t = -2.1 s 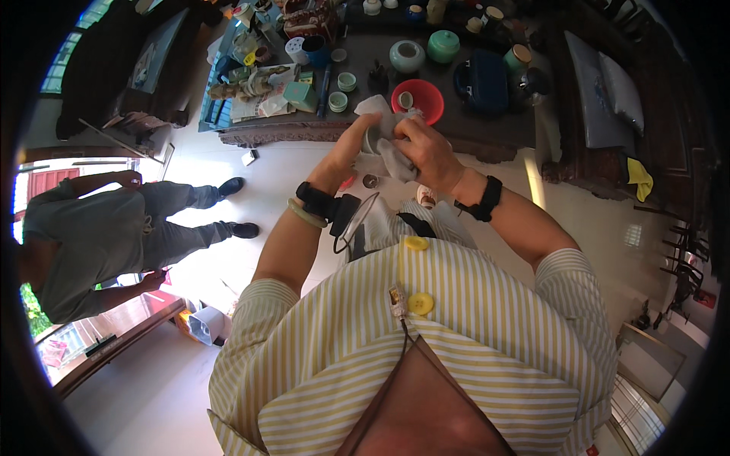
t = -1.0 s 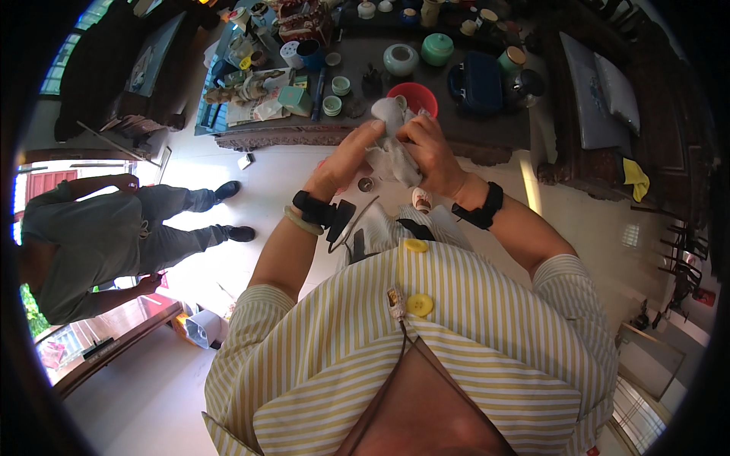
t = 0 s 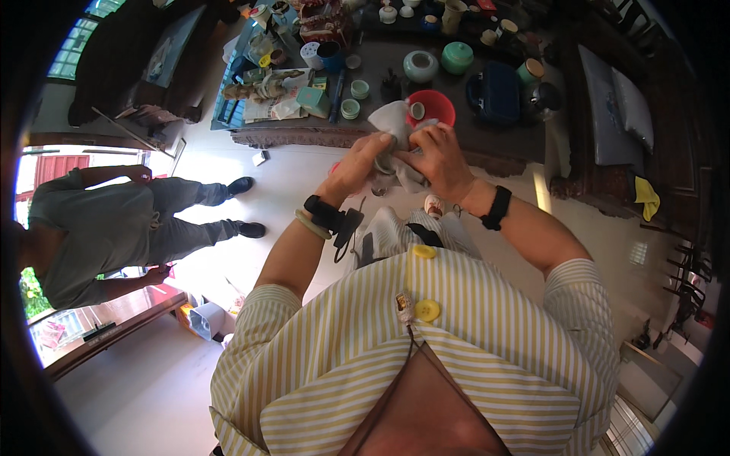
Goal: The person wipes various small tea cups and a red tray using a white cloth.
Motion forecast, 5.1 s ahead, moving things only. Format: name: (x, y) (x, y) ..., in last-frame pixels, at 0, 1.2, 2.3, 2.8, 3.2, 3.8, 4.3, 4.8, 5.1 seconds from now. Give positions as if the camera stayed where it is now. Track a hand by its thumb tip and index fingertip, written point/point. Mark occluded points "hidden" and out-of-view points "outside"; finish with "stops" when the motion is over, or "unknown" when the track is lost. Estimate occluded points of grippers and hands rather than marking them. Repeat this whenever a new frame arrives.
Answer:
white cloth: (395, 141) (451, 140) (388, 137) (380, 137) (392, 139) (396, 137) (392, 151) (391, 155) (405, 139)
small pale green tea cup: (384, 155) (371, 139) hidden hidden hidden hidden hidden hidden (373, 150)
left hand: (383, 136)/(396, 141) (351, 121)/(386, 131) (378, 114)/(391, 121) (370, 107)/(382, 122) (382, 104)/(394, 124) (383, 107)/(400, 132) (381, 117)/(395, 134) (378, 130)/(400, 135) (350, 126)/(387, 139)
right hand: (411, 162)/(397, 154) (465, 131)/(453, 117) (398, 150)/(388, 134) (398, 156)/(385, 137) (408, 161)/(396, 140) (410, 158)/(404, 144) (405, 169)/(397, 156) (402, 170)/(397, 160) (420, 146)/(416, 128)

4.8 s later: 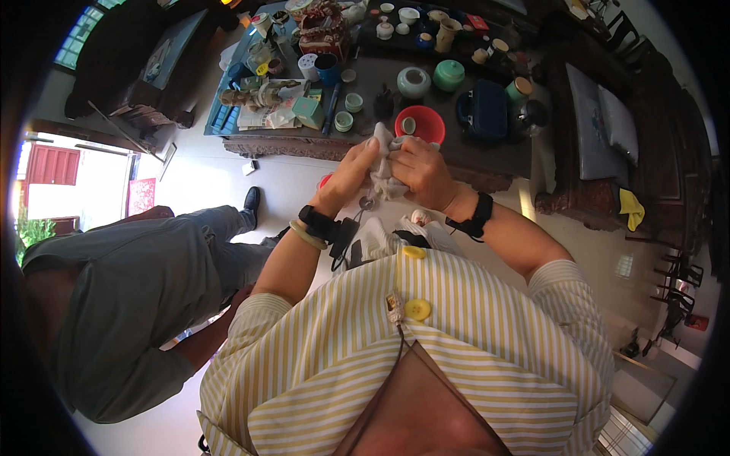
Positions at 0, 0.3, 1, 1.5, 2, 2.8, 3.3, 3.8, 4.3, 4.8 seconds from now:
white cloth: (386, 163) (399, 148) (378, 158) (384, 166) (385, 158) (383, 174) (388, 171) (395, 169) (393, 174) (440, 137)
small pale green tea cup: hidden (367, 160) (365, 160) (367, 165) (371, 160) (377, 152) (376, 159) (374, 177) (370, 161) (365, 146)
left hand: (373, 139)/(393, 145) (346, 135)/(380, 149) (367, 134)/(384, 148) (377, 131)/(388, 159) (368, 135)/(388, 147) (374, 128)/(394, 146) (377, 133)/(389, 153) (382, 139)/(390, 160) (366, 137)/(382, 150) (343, 122)/(376, 135)
right hand: (396, 178)/(391, 168) (414, 155)/(410, 137) (391, 170)/(379, 157) (399, 173)/(390, 167) (379, 170)/(381, 159) (388, 181)/(391, 168) (396, 180)/(396, 169) (405, 177)/(395, 169) (395, 181)/(389, 172) (437, 144)/(431, 125)

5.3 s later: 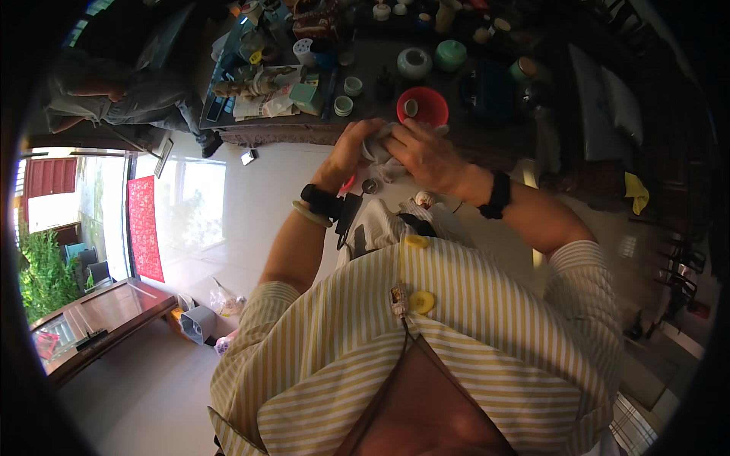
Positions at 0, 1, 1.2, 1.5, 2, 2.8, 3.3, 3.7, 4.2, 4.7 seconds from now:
white cloth: (387, 153) (404, 156) (398, 158) (397, 172) (410, 165) (436, 132) (421, 116) (408, 114) (432, 124) (447, 153)
small pale green tea cup: (374, 148) (381, 152) (382, 153) (384, 154) (391, 148) (393, 116) (404, 128) (412, 141) (421, 156) (428, 169)
left hand: (372, 123)/(387, 132) (391, 130)/(391, 131) (390, 132)/(395, 136) (386, 126)/(399, 139) (390, 123)/(406, 145) (399, 128)/(393, 121) (409, 149)/(414, 120) (401, 140)/(408, 110) (417, 152)/(422, 135) (427, 180)/(431, 173)
right hand: (397, 162)/(387, 151) (397, 161)/(395, 148) (389, 167)/(388, 153) (401, 174)/(402, 164) (415, 165)/(409, 152) (439, 115)/(433, 103) (418, 107)/(404, 97) (400, 123)/(402, 100) (421, 135)/(424, 113) (437, 155)/(435, 147)

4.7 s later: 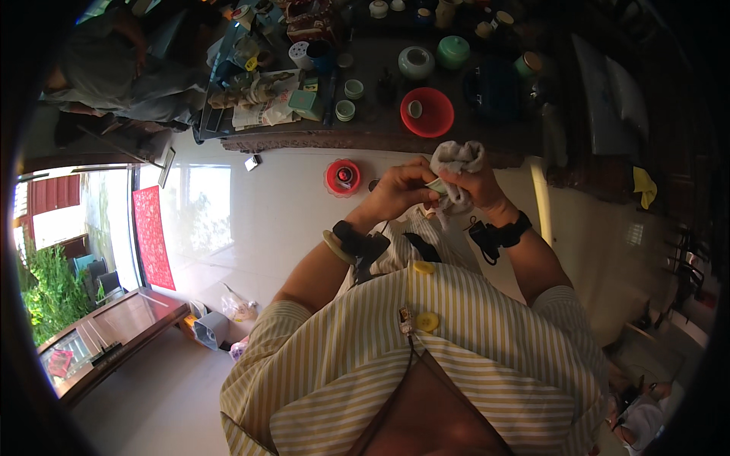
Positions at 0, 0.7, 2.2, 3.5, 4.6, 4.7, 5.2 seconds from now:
white cloth: (456, 169) (462, 174) (464, 148) (518, 158) (428, 130) (420, 140) (417, 131)
small pale green tea cup: (437, 186) (446, 189) (447, 147) hidden (393, 102) (393, 102) hidden
small pale green tea cup: (415, 109) (415, 109) (415, 109) (415, 109) hidden hidden (401, 124)
left hand: (435, 197)/(439, 189) (443, 198)/(443, 193) (457, 149)/(461, 140) (406, 123)/(406, 104) (424, 136)/(432, 100) (415, 146)/(421, 113) (402, 96)/(410, 108)
right hand: (446, 171)/(443, 162) (465, 157)/(449, 161) (462, 156)/(463, 140) (510, 158)/(510, 154) (431, 148)/(430, 137) (423, 154)/(424, 144) (414, 149)/(409, 129)

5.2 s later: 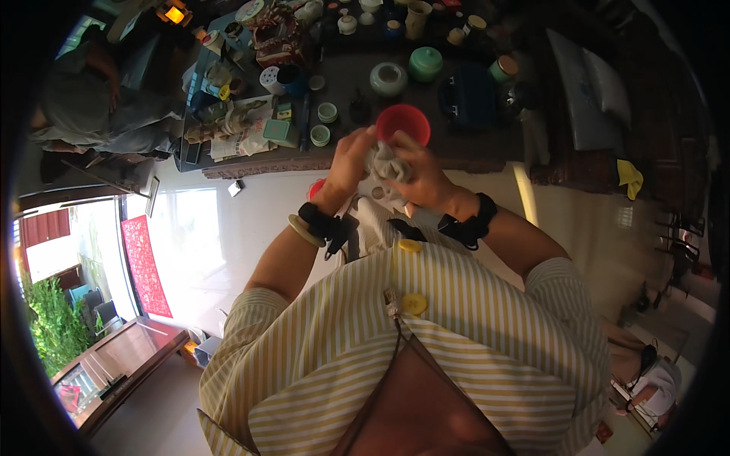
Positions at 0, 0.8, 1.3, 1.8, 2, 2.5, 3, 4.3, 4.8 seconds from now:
white cloth: (389, 165) (403, 160) (413, 163) (390, 148) (393, 154) (389, 146) (394, 150) (394, 135) (394, 176)
small pale green tea cup: (373, 157) (380, 148) (385, 142) hidden hidden hidden (377, 128) (373, 157) hidden
left hand: (372, 130)/(381, 139) (386, 122)/(399, 145) (412, 163)/(384, 113) (375, 117)/(393, 136) (382, 113)/(398, 128) (384, 124)/(389, 120) (369, 102)/(390, 117) (360, 115)/(394, 143) (382, 122)/(390, 134)
right hand: (388, 184)/(381, 165) (403, 177)/(400, 157) (403, 133)/(395, 131) (382, 163)/(379, 143) (391, 161)/(387, 148) (384, 159)/(382, 149) (387, 156)/(386, 143) (414, 156)/(398, 135) (381, 180)/(383, 172)

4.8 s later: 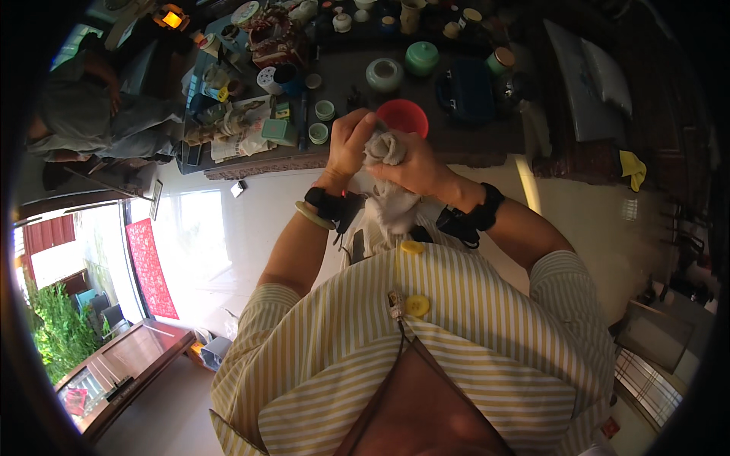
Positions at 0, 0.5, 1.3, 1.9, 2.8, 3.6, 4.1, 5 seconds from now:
white cloth: (387, 169) (389, 152) (380, 158) (384, 146) (401, 154) (423, 186) (422, 197) (482, 174)
left hand: (373, 115)/(381, 127) (382, 113)/(387, 132) (366, 111)/(381, 129) (370, 104)/(387, 128) (388, 120)/(393, 137) (405, 148)/(411, 173) (408, 167)/(412, 181) (361, 145)/(353, 145)
right hand: (373, 173)/(375, 166) (377, 170)/(378, 155) (378, 182)/(372, 160) (377, 163)/(382, 151) (388, 166)/(387, 155) (423, 195)/(424, 179) (421, 206)/(417, 189) (482, 179)/(480, 164)

